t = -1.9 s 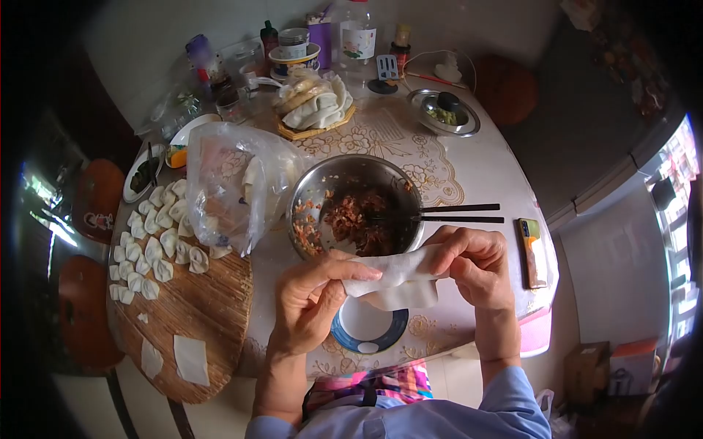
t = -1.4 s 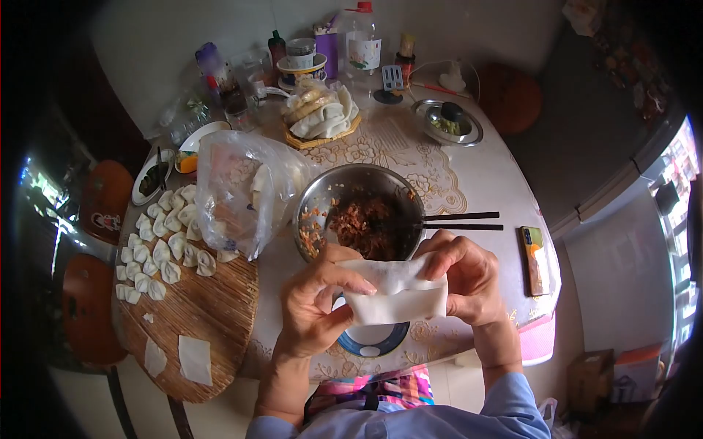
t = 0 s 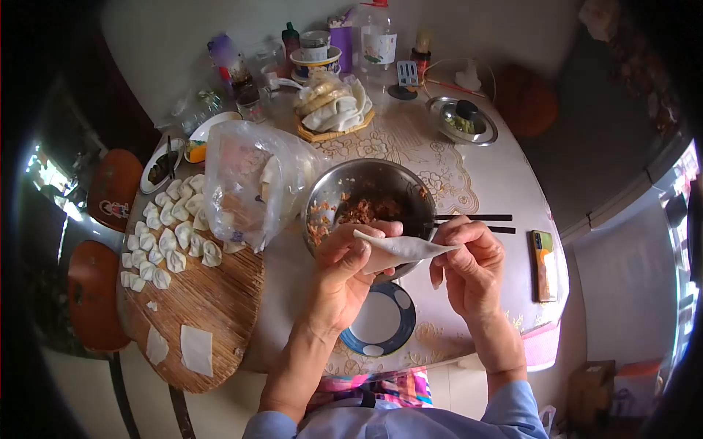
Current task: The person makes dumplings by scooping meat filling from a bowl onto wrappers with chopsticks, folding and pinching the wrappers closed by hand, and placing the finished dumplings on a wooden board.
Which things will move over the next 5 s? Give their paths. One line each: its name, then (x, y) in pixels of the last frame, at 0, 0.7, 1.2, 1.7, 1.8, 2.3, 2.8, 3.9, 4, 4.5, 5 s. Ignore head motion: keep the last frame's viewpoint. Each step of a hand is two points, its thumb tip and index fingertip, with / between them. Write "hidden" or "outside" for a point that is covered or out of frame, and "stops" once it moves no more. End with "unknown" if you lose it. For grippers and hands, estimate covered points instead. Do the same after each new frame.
white dumpling: (400, 249) (400, 282) (404, 262) (342, 240) (346, 241) (387, 273) (385, 280) (361, 271) (360, 271) (340, 251) (232, 263)
left hand: (358, 246)/(375, 233) (394, 280)/(397, 269) (385, 270)/(389, 260) (311, 246)/(320, 233) (316, 249)/(325, 236) (358, 281)/(363, 274) (371, 278)/(375, 271) (330, 255)/(337, 269) (324, 254)/(330, 266) (282, 249)/(292, 238) (184, 326)/(156, 288)
right hand: (458, 250)/(452, 241) (406, 276)/(413, 258) (424, 268)/(412, 242) (422, 340)/(385, 316) (418, 342)/(379, 318) (408, 308)/(407, 276) (382, 293)/(391, 286) (345, 300)/(359, 261) (338, 298)/(348, 261) (303, 267)/(312, 240) (228, 262)/(221, 252)

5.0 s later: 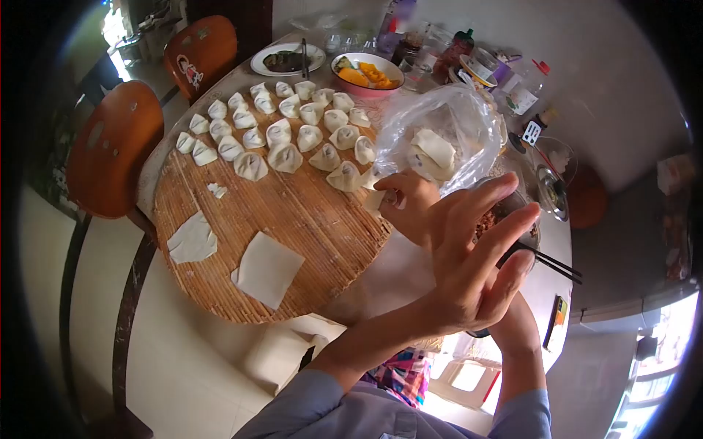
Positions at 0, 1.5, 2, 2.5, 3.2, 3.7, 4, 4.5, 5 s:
white dumpling wrapper: (268, 269) (273, 250) (441, 292) (487, 297) (488, 198) (449, 201) (446, 204) (441, 203) (438, 205)
pair of black chopsticks: (545, 260) (545, 260) (545, 260) (545, 260) (548, 260) (561, 264) (535, 260) (536, 254) (524, 260)
left hand: (523, 252)/(527, 205) (250, 264)/(274, 246) (467, 296)/(472, 240) (525, 285)/(518, 285) (508, 174)/(507, 172) (467, 174)/(471, 170) (458, 175)/(466, 172) stops
right hand: (390, 198)/(382, 183) (297, 307)/(285, 298) (460, 302)/(455, 282) (523, 283)/(523, 276) (570, 252)/(559, 254) (570, 260)/(565, 260) (539, 259)/(540, 252) (546, 247)/(538, 248) (531, 253)/(527, 249)

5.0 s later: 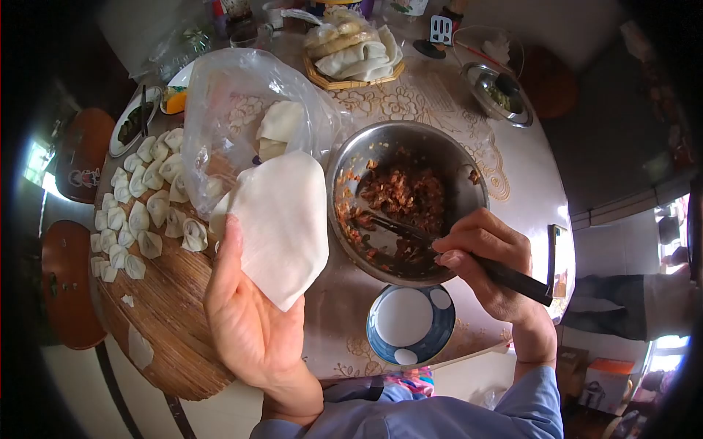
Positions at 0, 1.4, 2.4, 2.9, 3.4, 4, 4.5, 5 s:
white dumpling wrapper: (280, 228) (284, 232) (281, 234) (282, 235) (282, 236) (264, 230) (311, 244) (328, 224)
pair of black chopsticks: (453, 250) (463, 229) (459, 224) (459, 223) (450, 232) (469, 232) (461, 255) (473, 279)
left hand: (221, 230)/(250, 193) (219, 240)/(249, 199) (217, 241)/(247, 199) (219, 240)/(247, 197) (220, 241)/(249, 200) (212, 231)/(231, 196) (287, 241)/(300, 214) (327, 235)/(330, 198)
right hand: (449, 254)/(443, 245) (470, 214)/(458, 221) (476, 215)/(460, 219) (462, 213)/(453, 214) (453, 227)/(441, 226) (492, 219)/(475, 222) (468, 244)/(449, 251) (500, 283)/(465, 272)

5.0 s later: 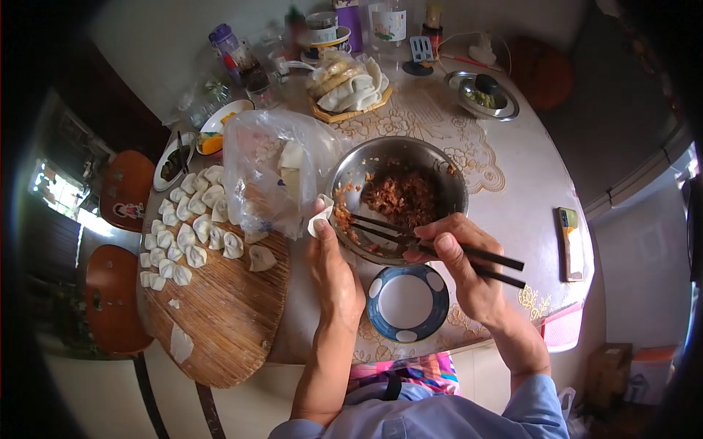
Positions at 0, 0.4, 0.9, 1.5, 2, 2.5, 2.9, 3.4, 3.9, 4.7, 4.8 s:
white dumpling wrapper: (322, 217) (325, 232) (329, 226) (358, 197) (361, 211) (364, 224) (363, 219) (304, 202) (356, 201) (366, 230) (366, 226)
pair of black chopsticks: (432, 245) (392, 290) (383, 313) (508, 199) (488, 209) (468, 191) (466, 186) (541, 202) (490, 206) stops
portion of meat filling: (343, 216) (331, 224) (317, 219) (352, 187) (359, 203) (363, 211) (351, 210) (303, 197) (322, 203) (362, 216) (363, 214)
left hand: (317, 221)/(326, 201) (306, 225)/(325, 201) (287, 219)/(314, 197) (309, 178)/(344, 163) (317, 190)/(350, 177) (325, 194)/(366, 185) (316, 196)/(353, 184) (285, 182)/(310, 167) (360, 188)/(390, 171) (326, 197)/(364, 182) (328, 197)/(361, 183)
right hand: (443, 238)/(423, 239) (395, 323)/(395, 292) (401, 370)/(396, 348) (585, 188)/(557, 199) (558, 183)/(535, 199) (536, 159)/(515, 174) (539, 158)/(525, 168) (536, 177)/(519, 188) (492, 253)/(500, 260) (402, 196)/(394, 219) (403, 196)/(394, 212)

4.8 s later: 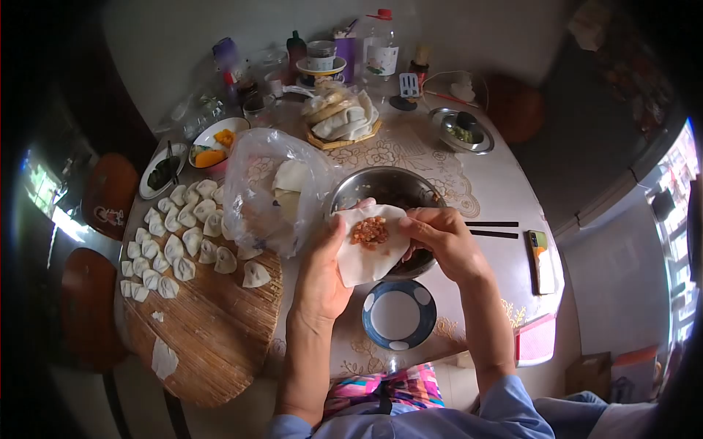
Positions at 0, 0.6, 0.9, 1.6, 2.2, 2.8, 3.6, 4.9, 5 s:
white dumpling wrapper: (371, 243) (403, 261) (416, 275) (430, 275) (428, 250) (428, 272) (419, 270) (384, 253) (387, 256)
portion of meat filling: (369, 232) (403, 250) hidden hidden hidden hidden hidden hidden hidden
left hand: (341, 216)/(368, 205) (369, 252)/(383, 235) (376, 272)/(401, 258) (410, 292)/(402, 272) (373, 257)/(383, 236) (399, 264)/(404, 253) (414, 273)/(419, 261) (375, 249)/(378, 242) (377, 252)/(380, 246)
right hand: (405, 217)/(394, 231) (439, 239)/(430, 242) (467, 258)/(454, 267) (466, 296)/(465, 270) (462, 255)/(465, 245) (469, 257)/(455, 254) (425, 269)/(434, 255) (435, 337)/(404, 311) (437, 337)/(406, 311)

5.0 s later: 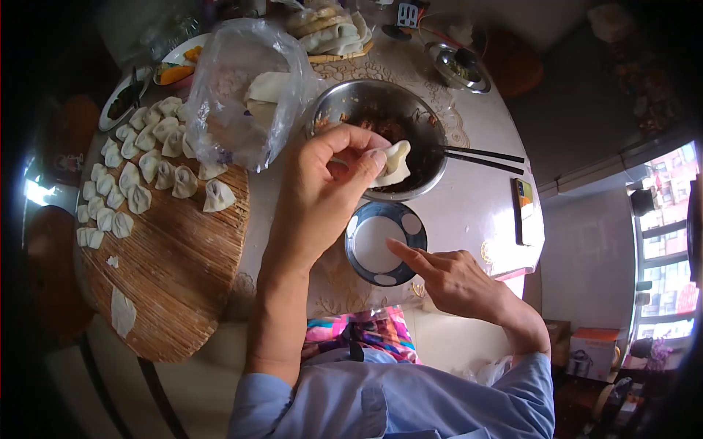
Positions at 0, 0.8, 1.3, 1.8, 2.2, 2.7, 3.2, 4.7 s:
white dumpling wrapper: (392, 162) (419, 183) (407, 182) (387, 163) (398, 170) (401, 169) (414, 166) (171, 222)
left hand: (381, 156)/(383, 151) (410, 174)/(409, 168) (412, 170)/(412, 172) (378, 130)/(378, 146) (389, 136)/(390, 151) (388, 137)/(394, 152) (401, 143)/(401, 149) (93, 317)/(91, 197)
right hand: (430, 273)/(400, 239) (432, 184)/(440, 165) (412, 174)/(423, 123) (386, 198)/(395, 143) (391, 198)/(397, 156) (391, 196)/(398, 158) (407, 182)/(405, 153) (177, 223)/(162, 212)

